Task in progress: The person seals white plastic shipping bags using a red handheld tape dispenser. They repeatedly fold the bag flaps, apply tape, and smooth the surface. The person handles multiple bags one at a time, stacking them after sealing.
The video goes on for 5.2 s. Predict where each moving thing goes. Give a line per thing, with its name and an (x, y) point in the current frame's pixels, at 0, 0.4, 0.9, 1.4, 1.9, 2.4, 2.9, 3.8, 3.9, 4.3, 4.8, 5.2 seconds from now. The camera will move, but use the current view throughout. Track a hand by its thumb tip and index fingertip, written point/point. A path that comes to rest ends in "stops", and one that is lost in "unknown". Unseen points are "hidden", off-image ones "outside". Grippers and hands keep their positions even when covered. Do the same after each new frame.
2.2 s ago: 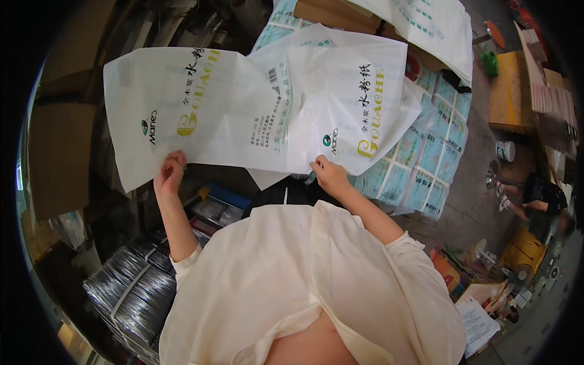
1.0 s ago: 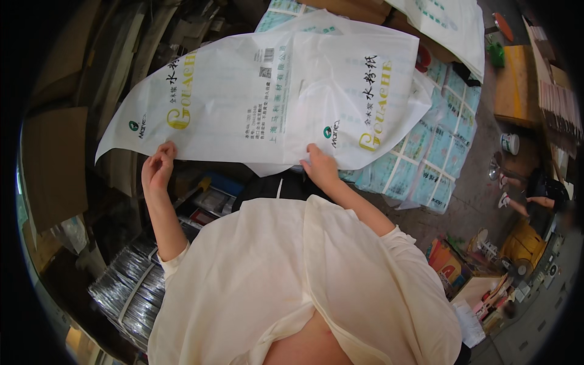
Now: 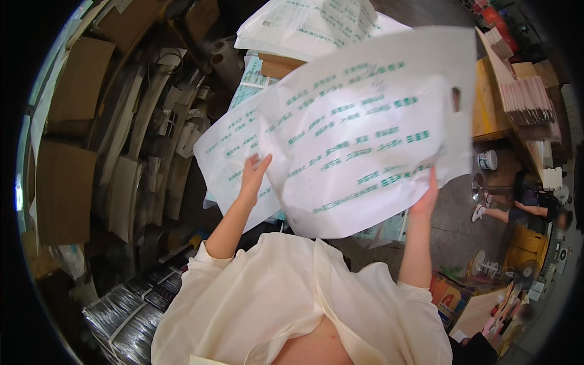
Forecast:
joined pair of white printed plastic bags: (356, 137) (321, 172) (320, 175) (303, 149) (288, 155) (274, 164) (264, 159) (273, 164) (273, 167) (269, 165) (353, 167) (404, 185)
folded white plastic bags with green print: (228, 155) (228, 155) (228, 155) (228, 155) (228, 155) (228, 155) (279, 207) (315, 199) (316, 203) (311, 202) (434, 225) (423, 245)
left hand: (269, 159)/(257, 154) (253, 164)/(256, 168) (264, 159)/(261, 168) (244, 141)/(249, 133) (203, 157)/(211, 137) (206, 206)/(209, 203) (216, 221)/(218, 218) (212, 223)/(209, 219) (211, 225)/(208, 220) (207, 226)/(206, 221) (262, 190)/(260, 175) (362, 197)/(356, 188)
right hand: (430, 168)/(420, 158) (389, 175)/(384, 171) (281, 100)/(289, 93) (342, 95)/(356, 35) (344, 181)/(346, 172) (311, 199)/(301, 185) (332, 152)/(344, 141) (355, 179)/(355, 171) (361, 190)/(359, 183) (324, 155)/(327, 149) (432, 205)/(433, 203) (418, 217)/(423, 208)

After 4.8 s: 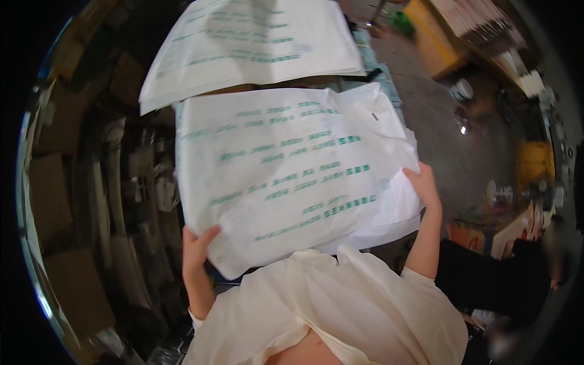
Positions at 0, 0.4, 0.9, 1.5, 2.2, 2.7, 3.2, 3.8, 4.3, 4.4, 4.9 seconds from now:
joined pair of white printed plastic bags: (292, 173) (367, 164) (372, 173) (389, 174) (424, 165) (431, 151) (417, 164) (403, 165) (358, 167) stops
folded white plastic bags with green print: (370, 228) (401, 228) (412, 228) (441, 217) hidden hidden hidden hidden hidden hidden hidden
white plastic bag with green print: (251, 41) (251, 41) (251, 41) (251, 41) (251, 41) (251, 41) (251, 41) (251, 41) (251, 41) (243, 43) (224, 46)
left hand: (220, 229)/(214, 215) (327, 191)/(320, 183) (290, 184)/(279, 172) (346, 170)/(341, 151) (373, 192)/(370, 184) (423, 225)/(436, 206) (307, 170)/(307, 163) (289, 178)/(289, 170) (261, 188)/(261, 179) (249, 189)/(249, 180) (141, 112)/(132, 110)
right hand: (404, 170)/(405, 167) (392, 190)/(394, 177) (423, 191)/(420, 188) (428, 206)/(426, 199) (460, 186)/(460, 180) (439, 190)/(443, 183) (428, 171)/(427, 166) (405, 174)/(418, 166) (363, 83)/(357, 73) (338, 70)/(331, 60) (233, 86)/(229, 72)

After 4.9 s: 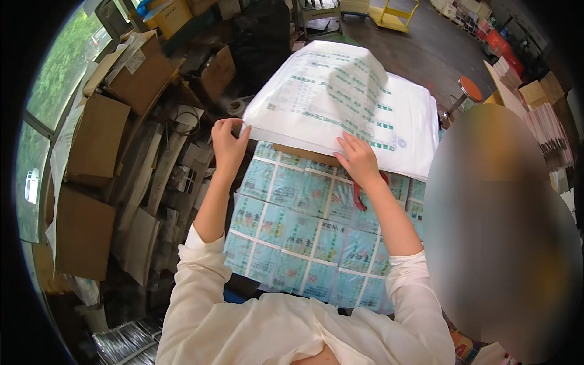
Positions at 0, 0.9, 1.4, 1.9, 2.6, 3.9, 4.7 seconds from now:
white plastic bag with green print: (338, 105) (320, 109) (307, 229) (304, 235) (299, 234) (299, 234) (284, 233)
white plastic bag with green print: hidden (349, 113) (349, 113) (349, 113) (339, 107) (420, 164) (375, 267)
left hand: (250, 132)/(242, 125) (230, 153)/(229, 156) (221, 259)/(228, 252) (260, 256)/(261, 236) (268, 255)/(269, 240) (297, 264)/(294, 241) (315, 264)/(317, 244)
right hand: (341, 154)/(342, 141) (407, 165)/(403, 150) (334, 285)/(335, 281) (328, 278)/(331, 268) (294, 127)/(293, 117) (481, 194)/(498, 190) (361, 314)/(356, 306)

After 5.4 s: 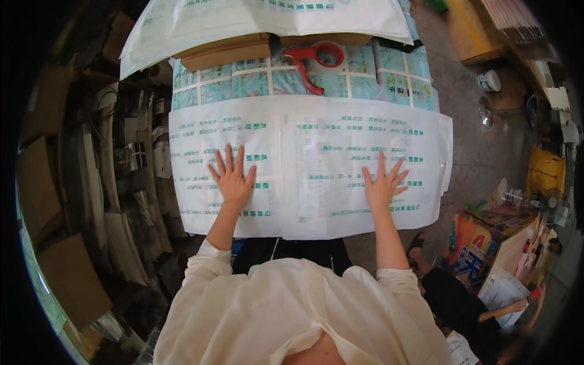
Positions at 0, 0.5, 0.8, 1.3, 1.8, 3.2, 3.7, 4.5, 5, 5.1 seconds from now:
white plastic bag with green print: (365, 169) (362, 166) (359, 164) (355, 161) stops
red handheld tape dispenser: (315, 59) (315, 59) (315, 59) (315, 59) (318, 60) (291, 121) (288, 120) (288, 117) stops
left hand: (253, 166)/(240, 147) (236, 168)/(223, 150) (275, 161)/(276, 137) (290, 152)/(295, 128) (293, 153)/(297, 129) (295, 155)/(294, 136) (294, 155)/(291, 140) (270, 132)/(273, 117) (282, 105)/(289, 98) (282, 105)/(289, 98)

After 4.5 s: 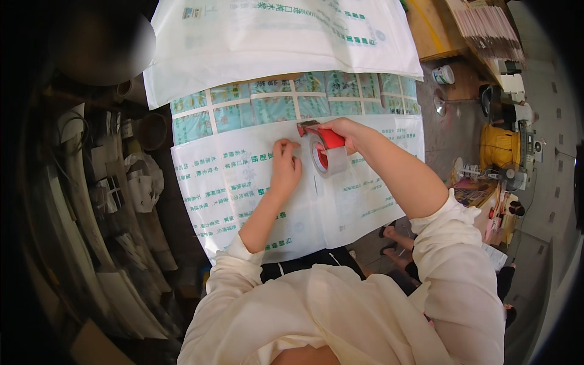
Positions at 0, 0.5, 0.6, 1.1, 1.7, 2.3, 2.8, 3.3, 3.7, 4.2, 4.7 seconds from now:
white plastic bag with green print: (239, 192) (239, 192) (239, 192) (239, 192) (239, 192) (239, 192) (239, 192) (239, 192) (239, 192) (250, 187) (251, 183)
white plastic bag with green print: (367, 181) (367, 181) (367, 181) (367, 181) (367, 181) (367, 181) (367, 181) (367, 181) (367, 181) (371, 170) (366, 166)
red handheld tape dispenser: (323, 146) (326, 146) (326, 146) (325, 145) (321, 144) (321, 151) (319, 155) (322, 162) (320, 173) (325, 151) (327, 165)
left hand: (296, 160)/(299, 144) (305, 131)/(312, 123) (305, 131)/(311, 123) (300, 141)/(312, 122) (303, 120)/(298, 104) (300, 119)/(295, 101) (303, 123)/(295, 99) (302, 120)/(285, 89) (307, 128)/(286, 127) (302, 117)/(295, 116) (299, 107)/(290, 106)
right hand: (320, 124)/(312, 130) (316, 122)/(312, 130) (317, 121)/(312, 130) (328, 126)/(316, 136) (326, 133)/(319, 144) (328, 152)/(323, 157) (325, 155)/(320, 161) (326, 164)/(317, 174) (326, 176)/(317, 183) (329, 154)/(319, 160) (332, 174)/(321, 181)

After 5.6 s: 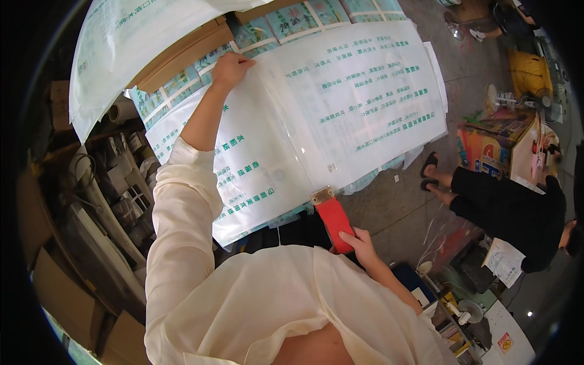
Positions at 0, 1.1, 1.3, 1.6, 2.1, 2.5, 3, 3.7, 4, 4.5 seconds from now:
red handheld tape dispenser: (334, 220) (334, 215) (334, 214) (331, 212) (332, 223) (337, 229) (339, 229) (335, 217) (348, 237) (409, 223)
left hand: (252, 62)/(247, 63) (300, 198)/(285, 172) (303, 191)/(289, 165) (316, 155)/(310, 127) unknown
right hand: (341, 233)/(337, 238) (341, 220)/(336, 226) (340, 218)/(335, 225) (337, 216)/(333, 223) (338, 230)/(333, 234) (342, 237)/(338, 241) (345, 238)/(341, 241) (333, 209)/(334, 220) (345, 226)/(345, 228) (401, 230)/(402, 230)

